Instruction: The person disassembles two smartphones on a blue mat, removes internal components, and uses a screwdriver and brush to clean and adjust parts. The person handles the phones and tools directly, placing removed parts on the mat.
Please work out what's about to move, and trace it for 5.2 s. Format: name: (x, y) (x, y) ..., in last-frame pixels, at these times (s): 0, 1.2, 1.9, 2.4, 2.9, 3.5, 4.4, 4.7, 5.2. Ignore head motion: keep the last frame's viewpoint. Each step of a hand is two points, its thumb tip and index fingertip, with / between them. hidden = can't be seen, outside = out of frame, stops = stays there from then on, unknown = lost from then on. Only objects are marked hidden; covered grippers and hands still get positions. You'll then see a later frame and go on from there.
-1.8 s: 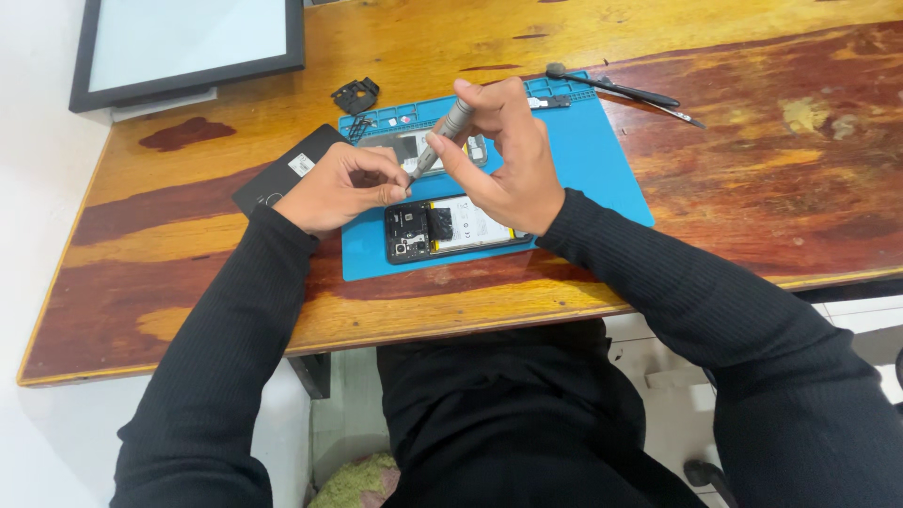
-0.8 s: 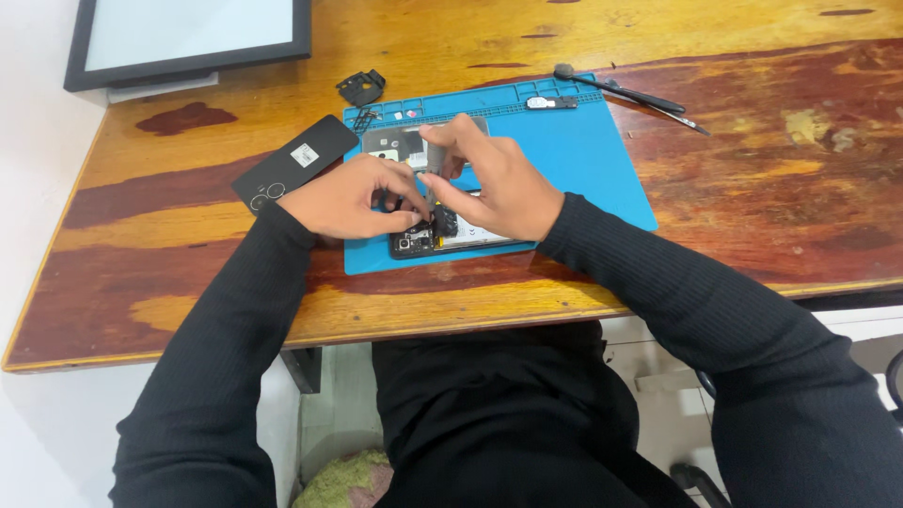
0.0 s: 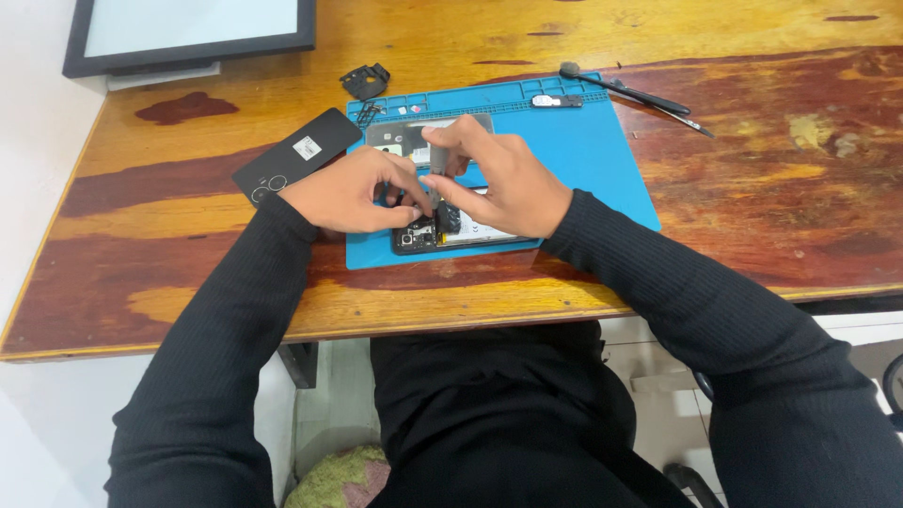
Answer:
silver precision screwdriver: (437, 165) (442, 161) (446, 156) (442, 175) (439, 179) (424, 195) (428, 209) (425, 216) (418, 213)
left hand: (412, 219)/(426, 216) (406, 223)/(426, 215) (410, 227)/(424, 218) (414, 223)/(419, 217) (407, 211)/(414, 202) (404, 203)/(415, 188) (390, 194)/(422, 197) (382, 174)/(414, 194) (407, 161)/(406, 159)
right hand: (432, 186)/(427, 135) (434, 183)/(437, 133) (436, 174)/(449, 126) (439, 197)/(434, 141) (435, 202)/(428, 149) (430, 222)/(416, 171) (415, 238)/(414, 195) (437, 241)/(423, 193) (434, 229)/(405, 188)

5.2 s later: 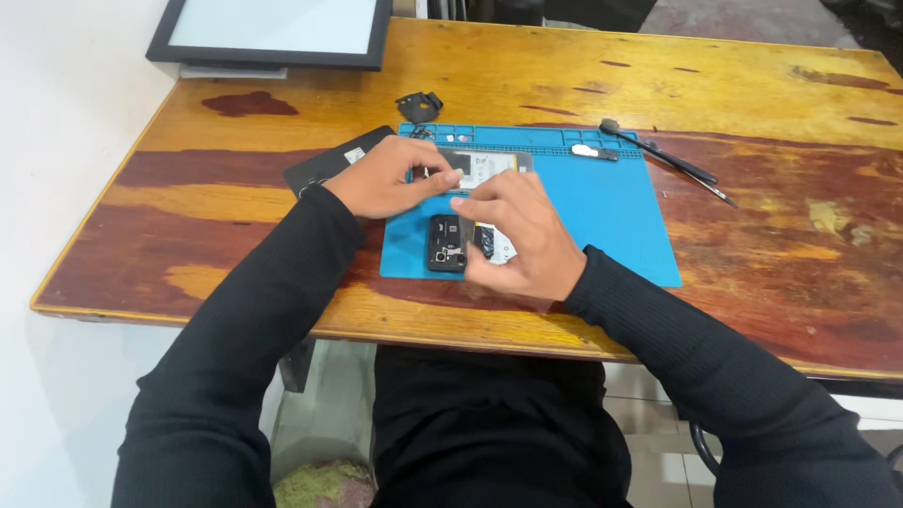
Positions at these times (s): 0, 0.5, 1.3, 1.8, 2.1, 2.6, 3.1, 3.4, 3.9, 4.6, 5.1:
silver precision screwdriver: (466, 230) (469, 207) (448, 218) (450, 214) (443, 218) (443, 226) (450, 212) (460, 180) (461, 178) (460, 172) (457, 169)
left hand: (455, 182)/(452, 180) (456, 189)/(452, 186) (451, 189)/(452, 179) (454, 157)/(455, 197) (418, 158)/(442, 218) (415, 151)/(390, 199) (436, 161)/(444, 191) (437, 164)/(446, 197) (444, 184)/(446, 199) (442, 178)/(439, 201) (435, 160)/(452, 179)
right hand: (475, 248)/(462, 206) (462, 221)/(476, 175) (433, 235)/(440, 185) (443, 230)/(440, 187) (447, 240)/(443, 192) (423, 246)/(440, 197) (437, 226)/(442, 181) (457, 200)/(469, 150) (456, 197)/(462, 153) (456, 192)/(461, 143) (444, 185)/(452, 147)

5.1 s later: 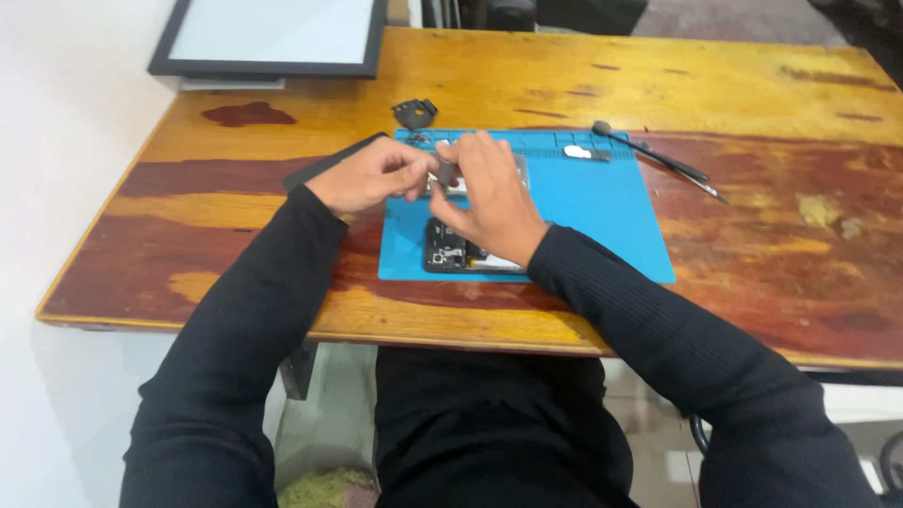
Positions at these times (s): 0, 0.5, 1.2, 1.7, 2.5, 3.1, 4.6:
silver precision screwdriver: (444, 174) (440, 181) (436, 185) (438, 182) (471, 165) (470, 167) (639, 149)
left hand: (424, 165)/(441, 184) (430, 169)/(430, 196) (424, 168)/(423, 174) (434, 166)/(401, 177) (444, 189)/(433, 187) (444, 200)/(435, 187) (424, 190)/(424, 147)
right hand: (433, 190)/(439, 153) (431, 197)/(423, 150) (426, 201)/(435, 169) (428, 197)/(436, 169) (462, 182)/(467, 134) (464, 183)/(464, 139) (615, 157)/(624, 140)

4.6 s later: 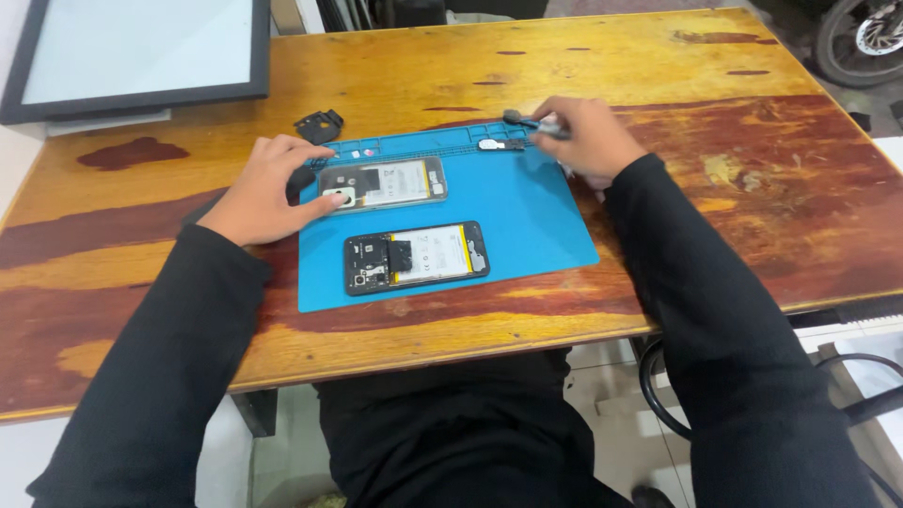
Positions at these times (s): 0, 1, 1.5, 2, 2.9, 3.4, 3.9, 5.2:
silver precision screwdriver: (553, 128) (570, 184) (566, 187) (566, 179) (513, 211) (514, 206) (525, 216) (509, 206)
black cleaning brush: (562, 135) (527, 215) (526, 222) (524, 210) (466, 247) (466, 238) (481, 255) (462, 225)
left hand: (338, 204)/(332, 158) (336, 199)/(331, 168) (337, 199)/(333, 170) (339, 200)/(336, 171) (340, 202)/(338, 176) (377, 245)/(386, 213) (380, 270)/(375, 248) (375, 264)/(369, 246)
right hand: (531, 140)/(538, 121) (550, 202)/(553, 209) (544, 215)/(558, 219) (546, 216)/(561, 218) (493, 244)/(531, 244) (485, 240)/(520, 248) (503, 255)/(540, 257) (477, 228)/(513, 240)

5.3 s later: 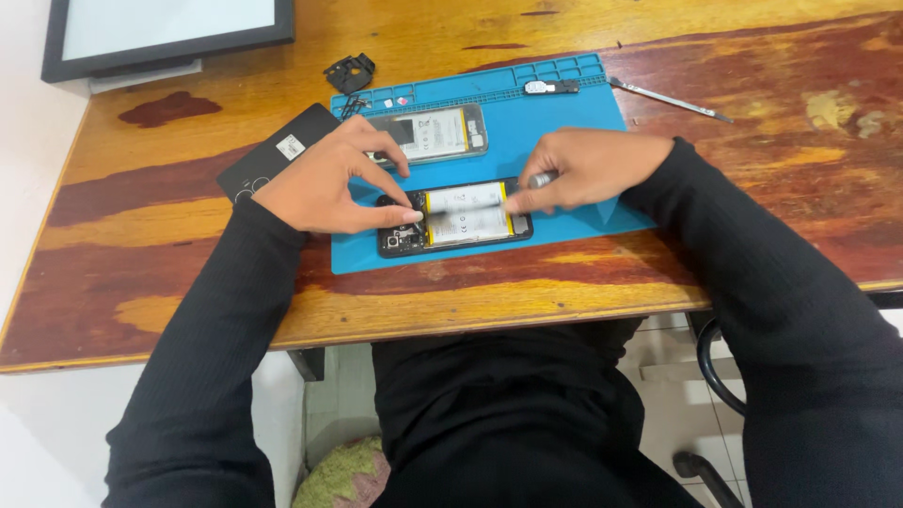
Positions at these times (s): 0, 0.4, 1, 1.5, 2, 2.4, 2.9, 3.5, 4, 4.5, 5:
silver precision screwdriver: (542, 179) (553, 175) (531, 196) (513, 182) (496, 194) (540, 165) (596, 120) (547, 167) (529, 188) (545, 162) (554, 137)
black cleaning brush: (497, 206) (500, 199) (460, 226) (446, 201) (461, 217) (492, 197) (547, 151) (513, 159) stops
left hand: (408, 224)/(402, 207) (404, 216)/(397, 209) (406, 214)/(414, 209) (381, 161)/(385, 152) (384, 165)/(386, 154) (381, 163)/(384, 152) (391, 181)/(396, 165) stops
right hand: (511, 210)/(553, 217) (523, 213)/(567, 209) (499, 228)/(534, 224) (473, 204)/(509, 210) (458, 207)/(507, 213) (508, 192)/(548, 185) (565, 163)/(600, 142) (523, 194)/(513, 185) (521, 208)/(514, 194) (536, 189)/(530, 177) (527, 161)/(535, 160)

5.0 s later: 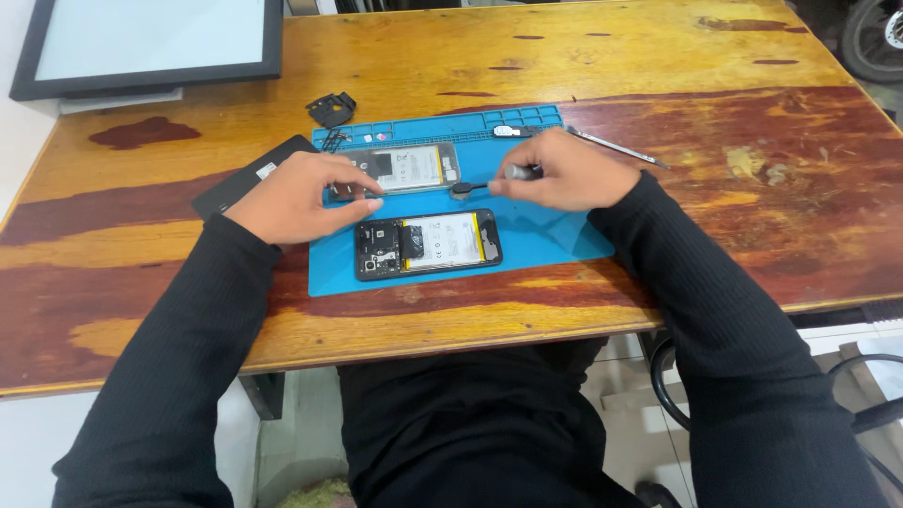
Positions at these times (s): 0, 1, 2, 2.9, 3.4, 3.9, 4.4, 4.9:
silver precision screwdriver: (521, 172) (503, 165) (539, 147) (522, 180) (534, 160) (537, 155) stops
opened black smartphone: (427, 244) (427, 244) (427, 244) (427, 244) (434, 243) (435, 236) (431, 241) (425, 200)
small black and silver speaker module: (516, 131) hidden hidden (504, 209) (513, 185) (515, 179) (513, 174) (519, 170)
left hand: (375, 207)/(380, 191) (373, 210)/(379, 194) (372, 211)/(377, 191) (375, 215)/(380, 192) (427, 285)/(428, 238) (426, 265)/(437, 230) (420, 277)/(456, 217) (432, 206)/(433, 190)
right hand: (498, 192)/(504, 192) (491, 166)/(498, 167) (525, 170)/(529, 161) (515, 210)/(509, 206) (521, 183)/(512, 178) (523, 179)/(516, 172) (522, 174)/(515, 166) (523, 171)/(516, 162)

